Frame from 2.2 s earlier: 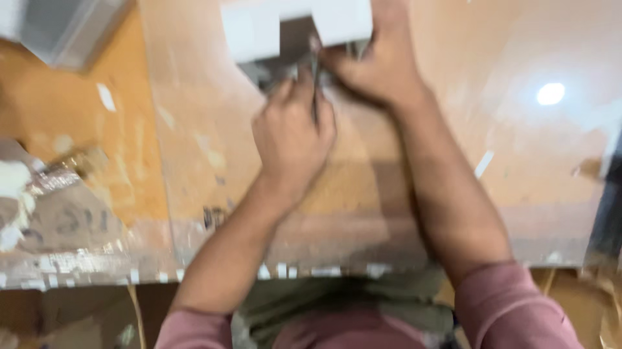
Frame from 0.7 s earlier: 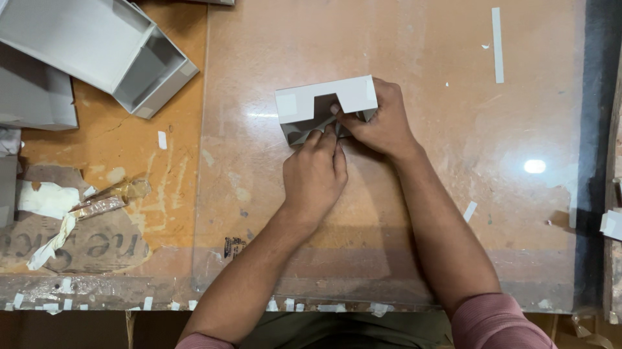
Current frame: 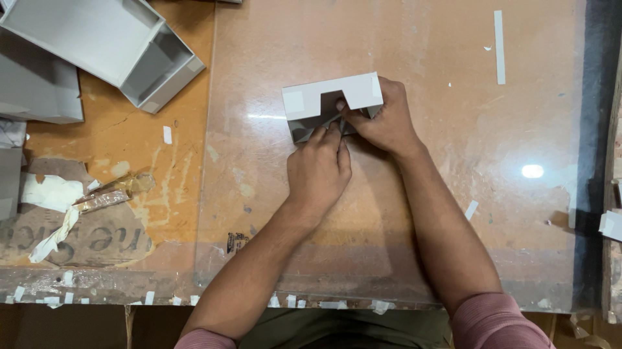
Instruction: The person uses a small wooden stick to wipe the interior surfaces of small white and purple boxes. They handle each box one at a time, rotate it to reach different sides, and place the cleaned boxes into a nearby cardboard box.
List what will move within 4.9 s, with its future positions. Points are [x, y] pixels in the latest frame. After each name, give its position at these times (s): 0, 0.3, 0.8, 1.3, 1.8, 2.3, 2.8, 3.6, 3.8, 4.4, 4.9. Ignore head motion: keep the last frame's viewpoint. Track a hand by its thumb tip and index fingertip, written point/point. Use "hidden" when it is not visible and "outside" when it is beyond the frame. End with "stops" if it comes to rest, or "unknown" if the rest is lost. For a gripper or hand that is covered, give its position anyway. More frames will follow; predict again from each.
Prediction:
small white notched box: [332, 105] [335, 104] [338, 98] [406, 47] [347, 84] [331, 98] [328, 87] [316, 88] [315, 87] [310, 83] [309, 80]
flat tape-wrapped wooden stick: [341, 130] [348, 133] [349, 131] [318, 141] [317, 113] [311, 107] [316, 120] [303, 113] [303, 113] [316, 118] [313, 115]
left hand: [343, 143]/[338, 129] [349, 146]/[346, 133] [352, 140]/[346, 123] [335, 133]/[325, 123] [330, 116]/[334, 122] [320, 107]/[327, 119] [317, 116]/[325, 128] [311, 106]/[309, 124] [311, 107]/[310, 123] [328, 119]/[316, 125] [318, 113]/[314, 119]
right hand: [341, 105]/[347, 96] [342, 103]/[346, 93] [360, 89]/[360, 102] [426, 68]/[409, 55] [350, 92]/[356, 79] [333, 128]/[336, 98] [325, 128]/[339, 96] [341, 128]/[340, 92] [340, 125]/[341, 91] [327, 120]/[335, 93] [327, 122]/[332, 91]

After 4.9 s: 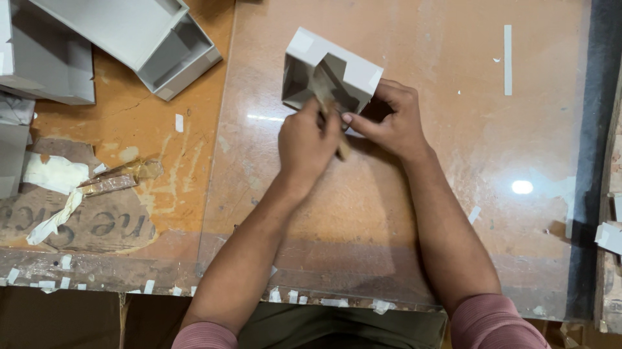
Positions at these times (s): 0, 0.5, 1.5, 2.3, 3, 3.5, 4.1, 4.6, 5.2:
flat tape-wrapped wooden stick: [330, 110] [322, 110] [323, 108] [331, 110] [313, 100] [343, 112] [319, 105] [335, 107] [352, 118]
left hand: [336, 108]/[331, 114] [329, 99]/[323, 110] [330, 103]/[322, 109] [337, 109]/[330, 115] [318, 95]/[315, 93] [345, 111]/[339, 110] [324, 96]/[322, 102] [338, 105]/[334, 109] [354, 118]/[347, 124]
right hand: [345, 116]/[352, 87] [342, 119]/[347, 91] [343, 118]/[349, 89] [346, 118]/[350, 93] [350, 111]/[360, 94] [352, 108]/[362, 94] [357, 105]/[364, 93] stops

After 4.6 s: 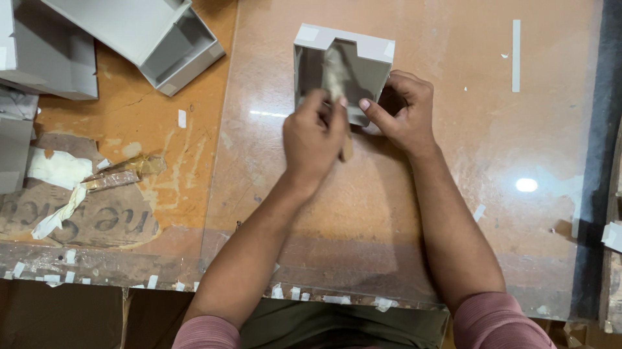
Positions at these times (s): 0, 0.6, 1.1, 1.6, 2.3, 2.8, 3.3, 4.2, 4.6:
flat tape-wrapped wooden stick: [339, 104] [356, 115] [358, 115] [347, 109] [349, 114] [335, 106] [350, 117] [324, 102] [329, 106]
left hand: [342, 101]/[338, 106] [358, 115]/[351, 121] [360, 112]/[348, 119] [350, 103]/[343, 115] [355, 107]/[346, 119] [340, 99]/[332, 113] [355, 109]/[342, 118] [327, 91]/[324, 97] [332, 100]/[332, 104]
right hand: [364, 101]/[370, 90] [361, 101]/[368, 87] [364, 102]/[374, 88] [364, 103]/[376, 90] [365, 99]/[373, 87] [366, 99]/[372, 87] [364, 97]/[373, 89] [356, 109]/[370, 100] [354, 110]/[365, 98]

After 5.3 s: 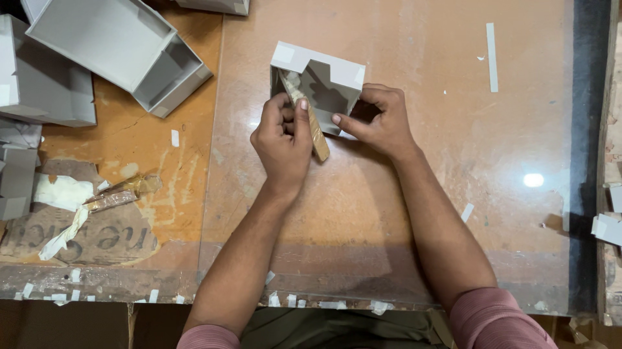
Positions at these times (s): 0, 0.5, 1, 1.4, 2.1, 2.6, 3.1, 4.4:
right hand: [337, 118]/[342, 101] [335, 118]/[342, 100] [334, 119]/[339, 99] [335, 118]/[338, 98] [341, 115]/[344, 86] [338, 114]/[345, 85] [336, 116]/[343, 88] [336, 116]/[342, 93]

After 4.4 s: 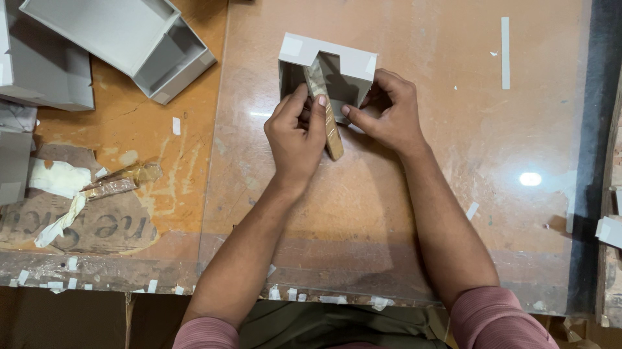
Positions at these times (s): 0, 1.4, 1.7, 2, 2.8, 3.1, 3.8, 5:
flat tape-wrapped wooden stick: [324, 110] [316, 110] [316, 111] [319, 111] [319, 109] [317, 110] [347, 115] [331, 101]
left hand: [320, 98]/[312, 83] [312, 98]/[309, 87] [310, 98]/[309, 87] [311, 101]/[311, 93] [317, 99]/[316, 89] [310, 97]/[312, 94] [351, 126]/[347, 111] [331, 112]/[324, 91]

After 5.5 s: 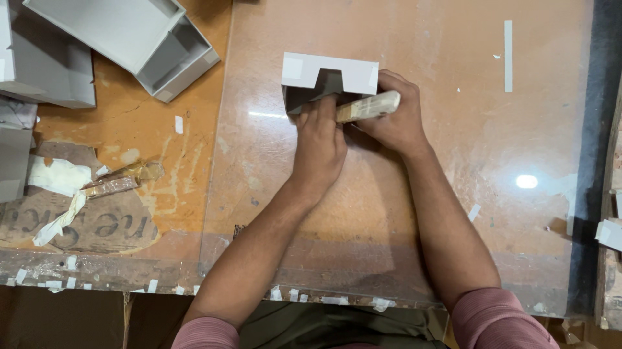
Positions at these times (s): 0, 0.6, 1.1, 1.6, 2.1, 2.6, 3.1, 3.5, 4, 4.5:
small white notched box: [329, 86] [330, 82] [331, 81] [333, 79] [330, 80] [332, 78] [333, 79] [332, 81] [342, 89] [342, 84]
flat tape-wrapped wooden stick: [348, 112] [332, 95] [330, 93] [331, 93] [321, 89] [303, 94] [319, 91] [319, 86] [350, 101] [351, 107]
left hand: [336, 121]/[336, 94] [334, 105]/[332, 96] [333, 104]/[328, 94] [333, 105]/[329, 94] [329, 102]/[328, 101] [313, 104]/[312, 89] [323, 103]/[324, 93] [327, 99]/[328, 110] [351, 111]/[353, 106] [354, 114]/[351, 103]

